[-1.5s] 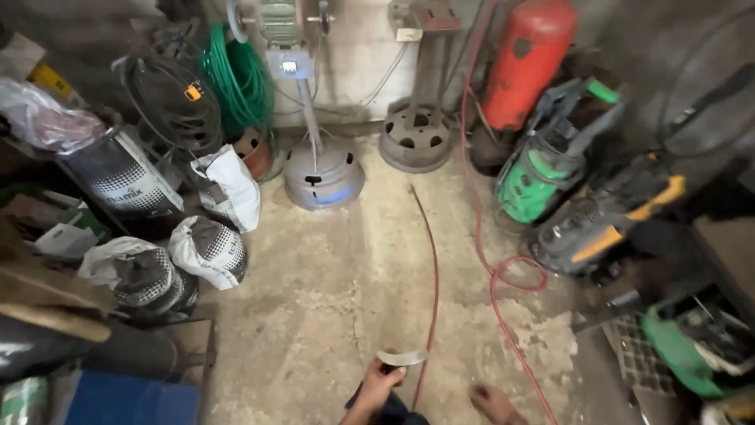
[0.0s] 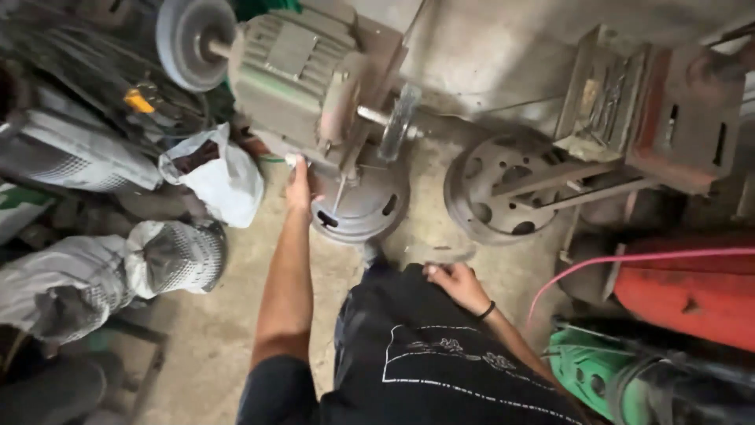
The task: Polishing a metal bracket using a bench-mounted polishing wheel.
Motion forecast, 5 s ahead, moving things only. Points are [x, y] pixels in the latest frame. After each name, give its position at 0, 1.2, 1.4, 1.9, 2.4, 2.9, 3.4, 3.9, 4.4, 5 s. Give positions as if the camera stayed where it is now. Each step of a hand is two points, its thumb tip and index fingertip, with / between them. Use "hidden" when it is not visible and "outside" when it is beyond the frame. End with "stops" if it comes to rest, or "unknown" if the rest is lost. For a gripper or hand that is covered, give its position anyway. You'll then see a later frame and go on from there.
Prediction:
curved metal bracket with bolt: [439, 255] [385, 183] [380, 180] [384, 181] [385, 179] [383, 173] [388, 177] [386, 180] [425, 166] [415, 161]
left hand: [299, 163]/[302, 176] [391, 170]/[389, 168] [385, 174]/[381, 169] [391, 172]/[386, 168] [393, 173]/[387, 169] [387, 170]/[381, 166] [391, 166]/[386, 165] [386, 167]/[386, 166] [420, 183]/[405, 164] [409, 164]/[407, 163]
right hand: [432, 271]/[430, 269] [384, 187]/[375, 178] [382, 181]/[375, 174] [384, 185]/[376, 175] [385, 182]/[380, 178] [385, 175]/[382, 173] [389, 182]/[391, 178] [391, 183]/[388, 178] [414, 174]/[416, 165] [402, 174]/[396, 171]

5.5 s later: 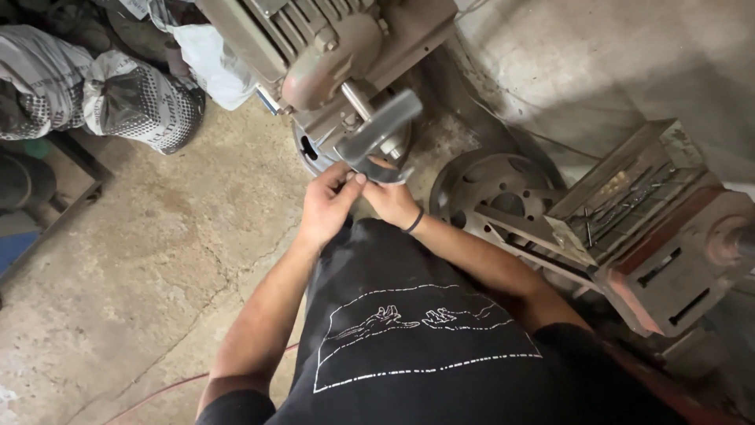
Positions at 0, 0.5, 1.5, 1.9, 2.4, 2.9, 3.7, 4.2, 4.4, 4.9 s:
curved metal bracket with bolt: [375, 172] [354, 189] [376, 174] [369, 183] [355, 198] [361, 196] [361, 189] [354, 175] [347, 167] [357, 169]
left hand: [362, 177]/[363, 176] [360, 223]/[353, 215] [391, 202]/[403, 187] [379, 214]/[392, 202] [369, 219]/[366, 194] [362, 212]/[361, 184] [363, 195]/[362, 181] [355, 188]/[349, 168] [349, 182]/[342, 162] [352, 181]/[349, 164]
right hand: [355, 176]/[348, 169] [357, 202]/[347, 201] [393, 191]/[366, 202] [398, 203]/[380, 200] [356, 204]/[372, 225] [362, 213]/[372, 207] [359, 189]/[366, 187] [357, 184]/[367, 190] [354, 181]/[361, 188] [362, 176]/[363, 187]

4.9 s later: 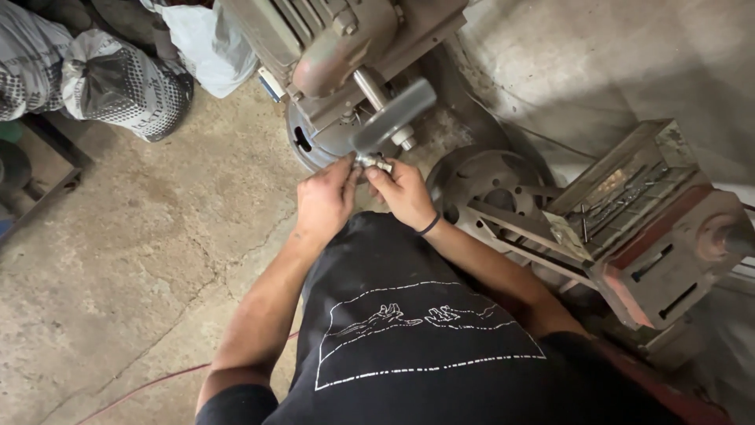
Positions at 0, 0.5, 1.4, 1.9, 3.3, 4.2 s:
curved metal bracket with bolt: [363, 161] [348, 154] [354, 155] [354, 172] [338, 148] [352, 156]
left hand: [359, 172]/[355, 155] [343, 169]/[340, 152] [348, 166]/[342, 159] [350, 181]/[345, 172] [330, 144]/[323, 129] [325, 123]/[343, 120]
right hand: [369, 168]/[369, 179] [356, 167]/[353, 179] [359, 159]/[352, 185] [349, 190]/[362, 149] [343, 160]/[348, 145] [352, 168]/[358, 192]

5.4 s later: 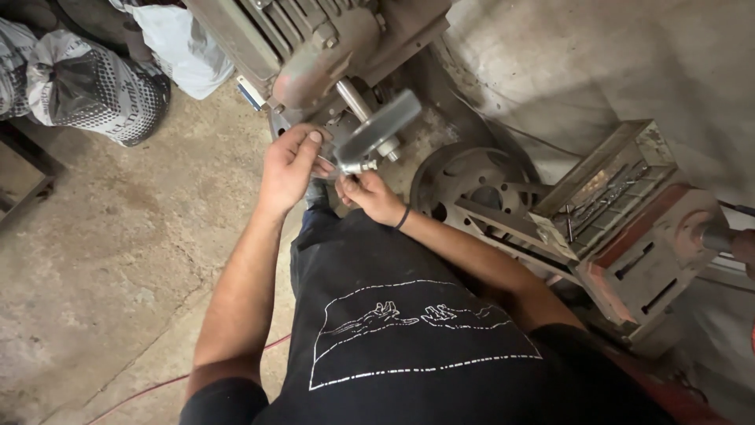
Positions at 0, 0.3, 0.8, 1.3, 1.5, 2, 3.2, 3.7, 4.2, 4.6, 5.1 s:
left hand: [313, 133]/[327, 134] [315, 134]/[339, 131] [312, 124]/[334, 127] [305, 122]/[317, 133] [301, 127]/[314, 139] [324, 118]/[343, 135] [330, 122]/[340, 137] [343, 116]/[350, 125] [330, 119]/[341, 137] [333, 187]/[343, 177] [314, 160]/[323, 167]
right hand: [342, 179]/[339, 191] [349, 187]/[345, 199] [345, 178]/[339, 191] [334, 178]/[329, 191] [337, 178]/[332, 190] [345, 184]/[340, 190] [337, 184]/[334, 195] [330, 173]/[330, 186] [320, 175]/[322, 187] [343, 176]/[348, 183] [374, 162]/[366, 152]

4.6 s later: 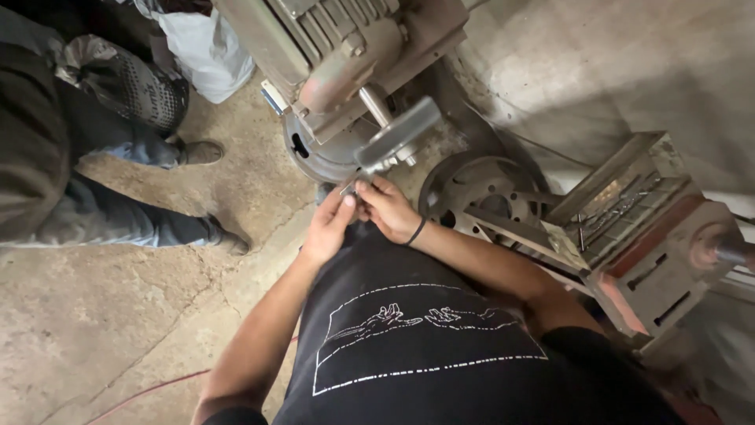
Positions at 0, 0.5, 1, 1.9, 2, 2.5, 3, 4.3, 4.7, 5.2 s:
curved metal bracket with bolt: [360, 176] [356, 174] [361, 174] [360, 171] [362, 171] [369, 172] [377, 177] [366, 185] [379, 203] [370, 182]
left hand: [350, 192]/[359, 184] [332, 166]/[340, 174] [337, 161]/[349, 171] [331, 167]/[340, 174] [338, 169]/[348, 180] [343, 153]/[355, 168] [353, 134]/[359, 154] [373, 207]/[363, 177] [385, 224]/[377, 193] [374, 200]/[367, 168]
right hand: [358, 183]/[363, 190] [388, 170]/[381, 161] [372, 174]/[371, 169] [363, 180]/[360, 184] [367, 178]/[363, 184] [373, 177]/[362, 189] [378, 180]/[368, 191] [369, 197]/[360, 202] [377, 217]/[373, 215] [369, 195]/[371, 209]

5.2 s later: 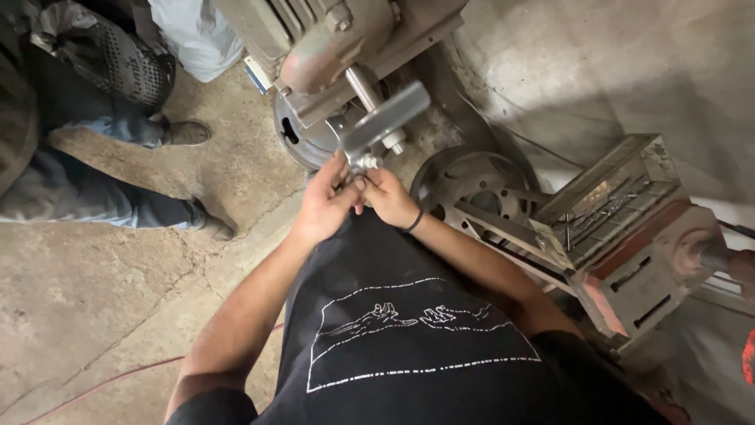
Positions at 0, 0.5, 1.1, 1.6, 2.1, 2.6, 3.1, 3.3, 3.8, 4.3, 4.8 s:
curved metal bracket with bolt: [359, 163] [372, 180] [360, 158] [378, 181] [364, 212] [363, 210] [369, 189] [372, 184] [370, 175] [363, 166] [373, 168]
left hand: [362, 182]/[356, 148] [375, 205]/[368, 172] [367, 174]/[367, 159] [379, 208]/[368, 176] [353, 213]/[358, 197] [366, 227]/[370, 216] [360, 205]/[360, 187] [376, 207]/[371, 174] [382, 193]/[373, 156] [374, 182]/[366, 149] [380, 185]/[370, 160]
right hand: [356, 177]/[358, 192] [368, 197]/[363, 202] [355, 175]/[362, 189] [371, 192]/[371, 202] [381, 209]/[384, 208] [367, 191]/[367, 184] [360, 215]/[370, 190] [365, 210]/[379, 198] [366, 196]/[370, 167] [360, 185]/[363, 157] [363, 186]/[367, 158]

